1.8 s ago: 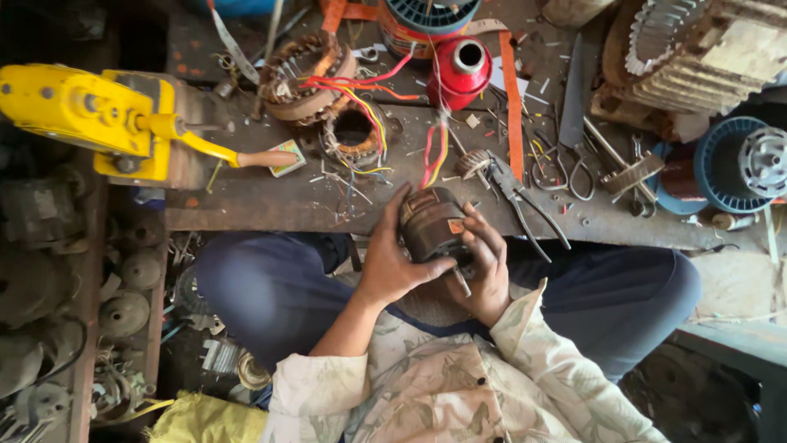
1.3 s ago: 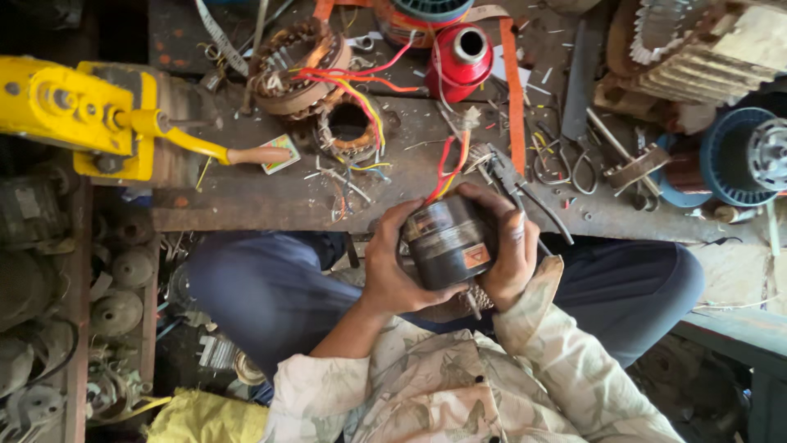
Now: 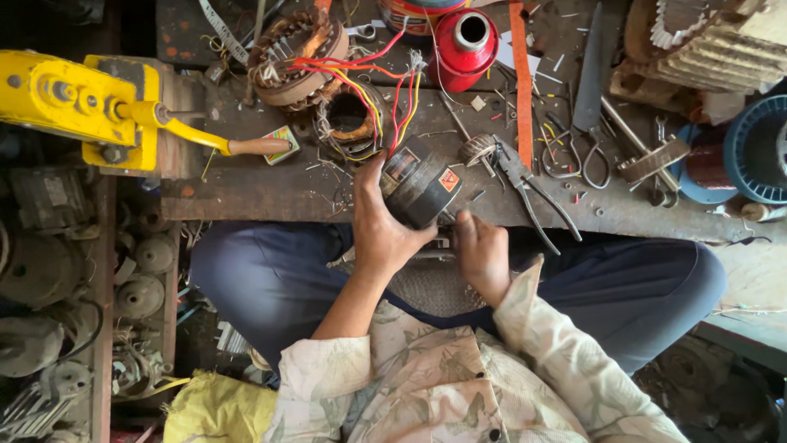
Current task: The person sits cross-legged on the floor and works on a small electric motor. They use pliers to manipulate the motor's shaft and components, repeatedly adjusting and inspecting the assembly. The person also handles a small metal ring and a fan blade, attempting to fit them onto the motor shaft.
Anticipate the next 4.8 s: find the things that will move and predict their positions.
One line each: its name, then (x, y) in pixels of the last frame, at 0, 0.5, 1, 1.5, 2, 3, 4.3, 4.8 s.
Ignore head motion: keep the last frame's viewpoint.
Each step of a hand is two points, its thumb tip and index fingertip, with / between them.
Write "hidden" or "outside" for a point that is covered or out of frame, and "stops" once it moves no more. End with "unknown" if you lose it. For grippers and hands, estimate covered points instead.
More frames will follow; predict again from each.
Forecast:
small black electric motor with wires: (418, 185) (417, 183) (417, 184) (417, 182) (416, 184) (414, 183) (507, 233) (500, 239)
left hand: (433, 215)/(380, 153) (431, 213)/(378, 152) (434, 219)/(379, 155) (432, 213)/(380, 151) (435, 217)/(380, 152) (437, 217)/(376, 152) (493, 264)/(503, 176) (526, 281)/(448, 203)
right hand: (461, 210)/(455, 235) (461, 206)/(458, 239) (457, 212)/(450, 219) (462, 208)/(449, 231) (456, 217)/(448, 223) (448, 221)/(459, 212) (499, 286)/(558, 177) (560, 247)/(506, 186)

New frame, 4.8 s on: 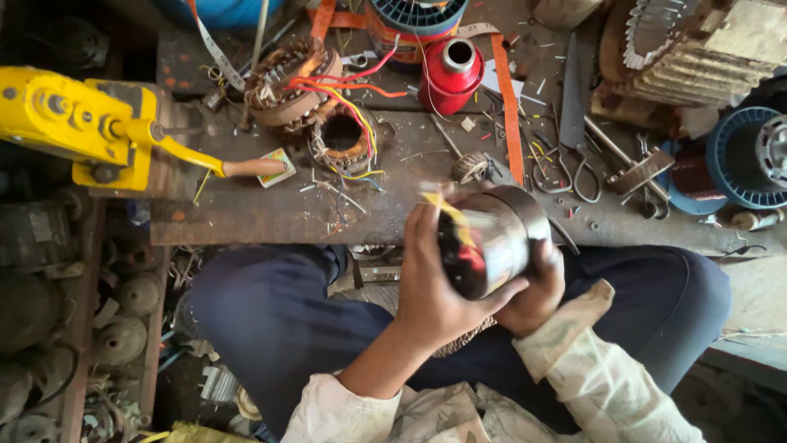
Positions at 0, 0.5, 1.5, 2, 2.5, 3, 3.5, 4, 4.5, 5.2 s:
small black electric motor with wires: (489, 241) (502, 248) (435, 209) (472, 242) (473, 236) (466, 240) (468, 238) (459, 237) stops
left hand: (519, 284)/(436, 203) (521, 279)/(487, 267) (424, 259)/(385, 195) (417, 240)/(446, 193) (419, 231)/(442, 192) (405, 231)/(424, 193) (404, 223)/(426, 199) (405, 229)/(418, 199) (399, 226)/(418, 199) (391, 224)/(427, 197)
right hand: (548, 245)/(492, 194) (557, 223)/(499, 202) (464, 330)/(487, 213) (435, 289)/(494, 227) (429, 309)/(537, 212) (451, 288)/(509, 226) (456, 283)/(512, 219) (445, 283)/(501, 222) (438, 283)/(501, 223) (500, 301)/(550, 218)

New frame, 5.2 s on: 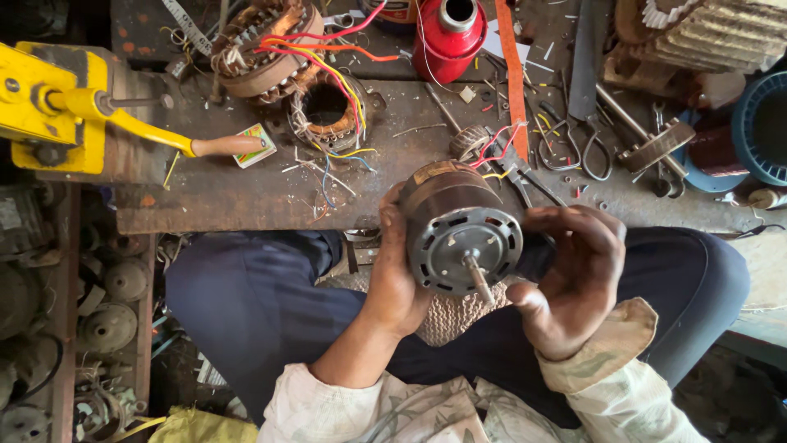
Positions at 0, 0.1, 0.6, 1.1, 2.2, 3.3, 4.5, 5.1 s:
small black electric motor with wires: (459, 229) (457, 229) (470, 237) (462, 241) (425, 179) stops
left hand: (382, 210)/(423, 177) (380, 210)/(424, 177) (397, 217)/(437, 185) (461, 291)/(429, 192) (452, 211)/(377, 136) (449, 203)/(385, 143) stops
right hand: (506, 299)/(564, 202) (515, 288)/(530, 201) (508, 279)/(507, 189) (489, 299)/(500, 193) (524, 222)/(527, 211) (497, 235)/(493, 223) (465, 216)/(471, 194) (475, 224)/(461, 223)

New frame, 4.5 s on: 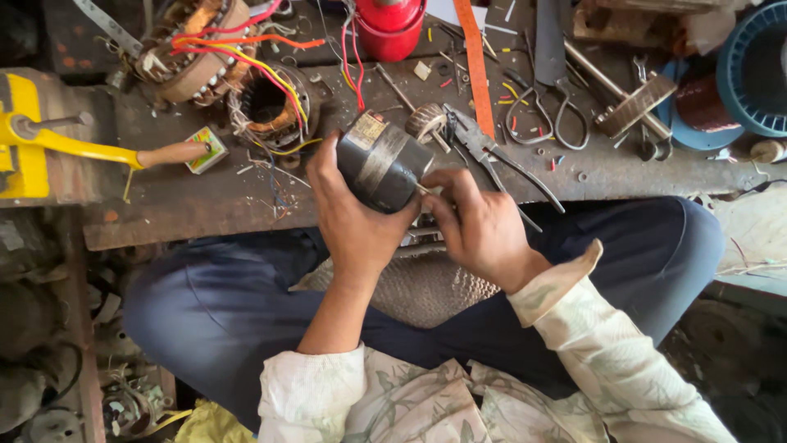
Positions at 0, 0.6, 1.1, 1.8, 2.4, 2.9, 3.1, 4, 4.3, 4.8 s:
small black electric motor with wires: (384, 164) (385, 166) (383, 160) (350, 146) (384, 166) (394, 175) (393, 178) (393, 186) (390, 178) (393, 176)
left hand: (419, 190)/(332, 133) (414, 191)/(332, 136) (419, 188)/(326, 135) (312, 187)/(312, 121) (405, 206)/(396, 166) (404, 154)/(405, 112) (402, 155)/(405, 114) (395, 168)/(404, 134) (392, 162)/(400, 136) (391, 158)/(401, 130)
right hand: (430, 202)/(434, 179) (445, 208)/(432, 208) (418, 182)/(435, 201) (536, 107)/(553, 97) (462, 80)/(473, 70) (436, 168)/(436, 151) (441, 172)/(440, 156) (438, 180)/(439, 171) (446, 175)/(449, 172) (434, 176)/(434, 155)

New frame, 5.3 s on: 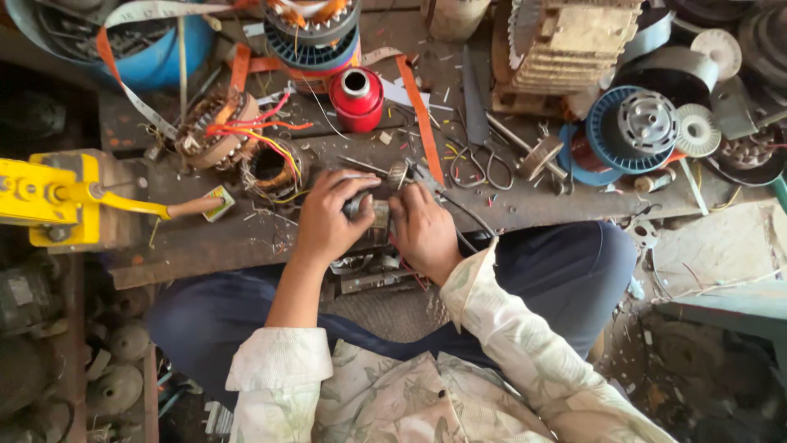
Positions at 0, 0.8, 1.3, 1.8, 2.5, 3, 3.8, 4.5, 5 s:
metal pliers: (433, 187) (433, 187) (440, 200) (476, 232) (437, 253) (433, 254) (440, 247) (435, 254) (442, 250)
left hand: (368, 199)/(375, 181) (367, 196)/(375, 173) (407, 224)/(330, 179) (404, 220)/(348, 163) (397, 227)/(354, 167) (400, 229)/(357, 167) (394, 228)/(355, 168) (400, 232)/(354, 171) (396, 231)/(361, 171)
right hand: (397, 202)/(403, 202) (442, 227)/(458, 226) (448, 240)/(461, 230) (466, 271)/(454, 274) (460, 292)/(446, 260) (443, 310)/(427, 283) (467, 289)/(463, 255) (451, 310)/(436, 311) (460, 302)/(458, 273)

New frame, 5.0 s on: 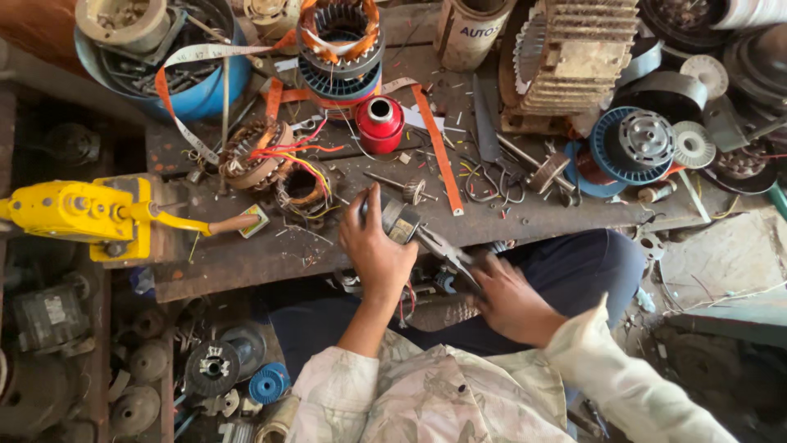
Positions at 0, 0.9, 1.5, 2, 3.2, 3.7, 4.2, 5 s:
right hand: (471, 303)/(467, 277) (489, 285)/(482, 258) (485, 295)/(469, 262) (486, 294)/(469, 258) (482, 291)/(478, 265) (479, 296)/(470, 270) (480, 312)/(470, 308) (474, 299)/(472, 285)

